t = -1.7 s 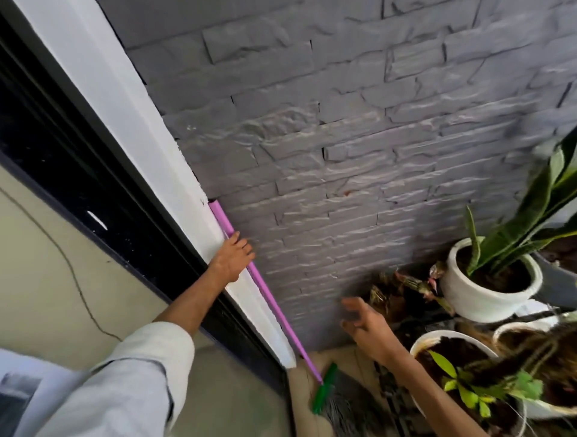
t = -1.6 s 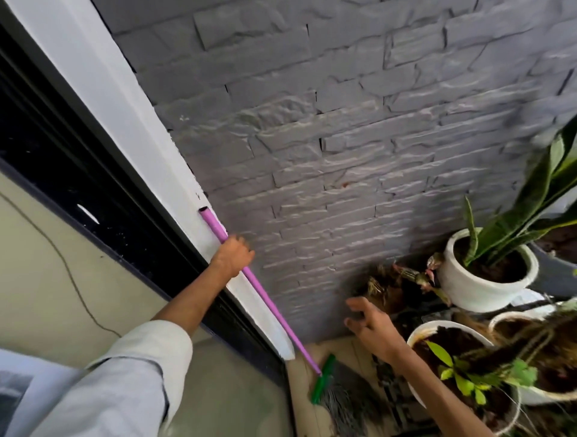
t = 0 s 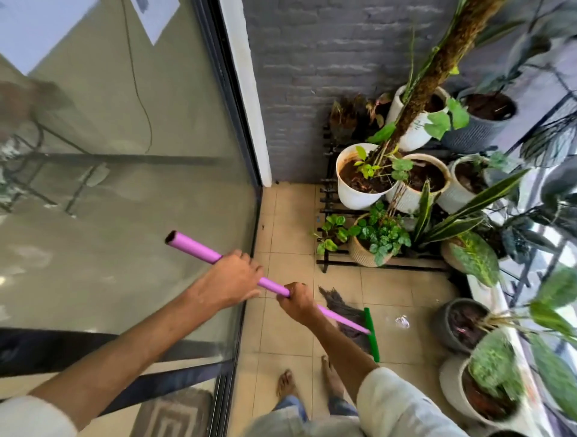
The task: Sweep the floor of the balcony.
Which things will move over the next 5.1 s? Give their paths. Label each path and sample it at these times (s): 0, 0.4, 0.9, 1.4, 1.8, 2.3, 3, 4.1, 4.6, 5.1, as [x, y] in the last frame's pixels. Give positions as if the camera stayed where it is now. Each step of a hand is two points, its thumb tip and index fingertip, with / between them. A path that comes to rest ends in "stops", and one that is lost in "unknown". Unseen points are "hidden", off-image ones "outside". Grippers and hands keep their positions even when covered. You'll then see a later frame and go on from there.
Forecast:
pink-handled mop with green head and grey strings: [272, 287] [336, 278] [297, 276] [248, 258] [337, 245] [422, 241] [286, 239] [384, 288] [185, 401] [341, 344]
left hand: [261, 285]/[251, 272] [319, 271]/[292, 251] [239, 191]/[238, 242] [260, 188]/[238, 223] [324, 203]/[304, 230] [409, 217]/[403, 234] [293, 168]/[289, 191] [361, 257]/[352, 274] [212, 364]/[191, 411] [373, 363]/[362, 403]
right hand: [291, 289]/[295, 304] [335, 297]/[338, 301] [292, 288]/[299, 290] [230, 272]/[240, 266] [336, 267]/[338, 270] [415, 261]/[422, 261] [267, 261]/[271, 265] [381, 297]/[384, 298] unknown

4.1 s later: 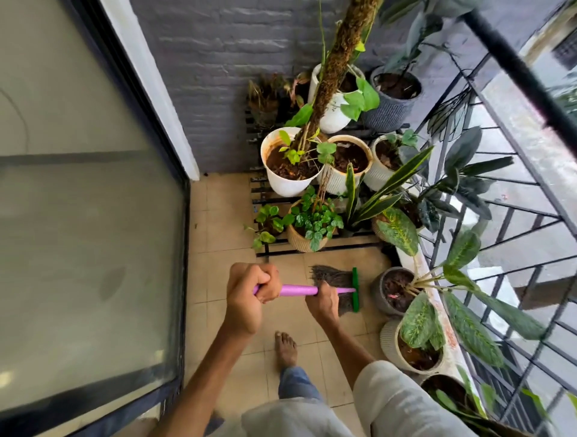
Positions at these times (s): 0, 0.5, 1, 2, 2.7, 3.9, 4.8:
pink-handled mop with green head and grey strings: [307, 290] outside [253, 374] outside outside [175, 392] outside
left hand: [266, 271]/[254, 296] outside outside unknown

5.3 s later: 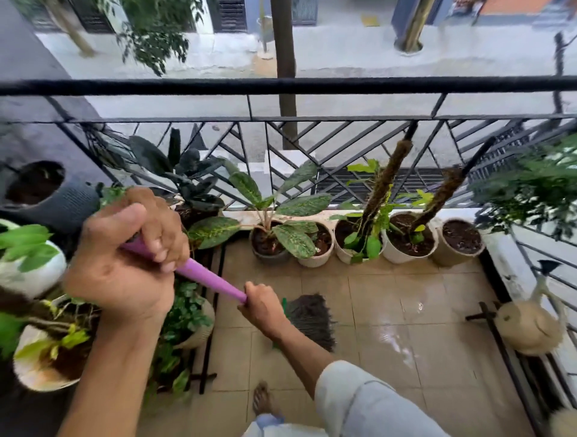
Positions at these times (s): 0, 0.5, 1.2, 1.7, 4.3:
pink-handled mop with green head and grey strings: [233, 292] [308, 276] [445, 300] [353, 271] [530, 216]
right hand: [239, 305]/[247, 298] [302, 289]/[312, 295] [405, 323]/[411, 323] [306, 282]/[309, 291] [497, 250]/[501, 250]

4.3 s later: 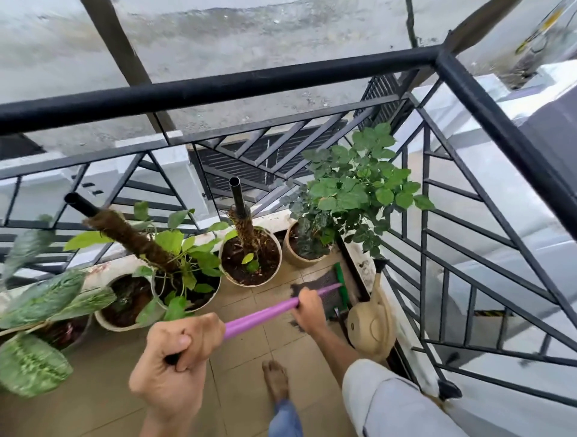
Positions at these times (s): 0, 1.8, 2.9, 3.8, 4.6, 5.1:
pink-handled mop with green head and grey strings: [285, 306] outside [220, 358] [162, 418] [276, 354] outside
right hand: [297, 307]/[302, 305] outside [232, 347]/[234, 345] [200, 369]/[201, 376] [277, 327]/[284, 334] [134, 411]/[147, 410]

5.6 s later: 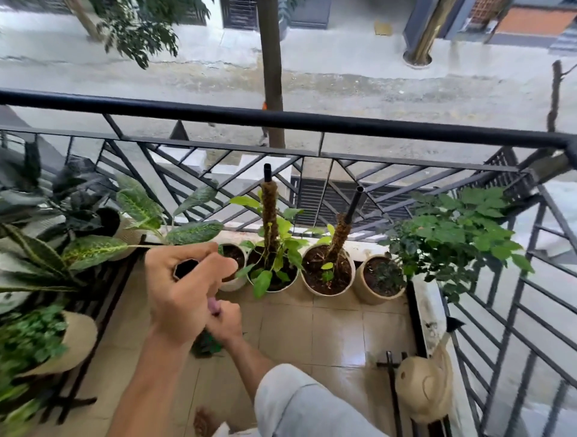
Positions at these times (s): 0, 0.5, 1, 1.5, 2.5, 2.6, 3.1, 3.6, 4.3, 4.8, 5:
pink-handled mop with green head and grey strings: [214, 307] [347, 302] [360, 301] [201, 306] outside outside [385, 399] [414, 395] outside outside outside
left hand: [238, 262]/[222, 295] [319, 273]/[317, 286] [370, 271]/[353, 294] [195, 273]/[187, 292] outside outside outside outside/[496, 410] outside outside outside
right hand: [208, 312]/[210, 319] [342, 311]/[348, 315] [348, 314]/[351, 321] [195, 309]/[199, 319] [337, 435]/outside outside [368, 351]/[361, 352] [382, 376]/[380, 378] unknown

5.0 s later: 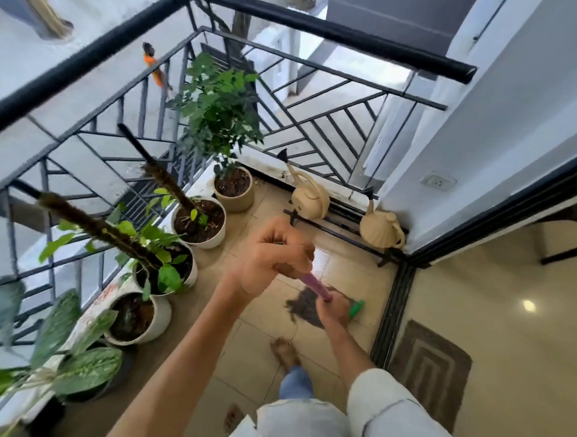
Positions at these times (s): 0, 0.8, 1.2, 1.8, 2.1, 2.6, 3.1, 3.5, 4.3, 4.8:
pink-handled mop with green head and grey strings: [322, 291] [194, 278] [251, 351] [122, 374] [153, 371] [235, 382] [74, 375] [126, 360] outside outside
left hand: [311, 271]/[276, 269] [192, 252]/[142, 264] [169, 328]/[125, 341] outside outside [141, 364]/[95, 389] outside [11, 338]/outside unknown
right hand: [321, 297]/[323, 303] [199, 278]/[198, 282] [272, 350]/[274, 351] [172, 332]/[171, 339] [195, 333]/[194, 342] [266, 365]/[270, 368] [131, 332]/[137, 340] [187, 341]/[187, 344] outside outside

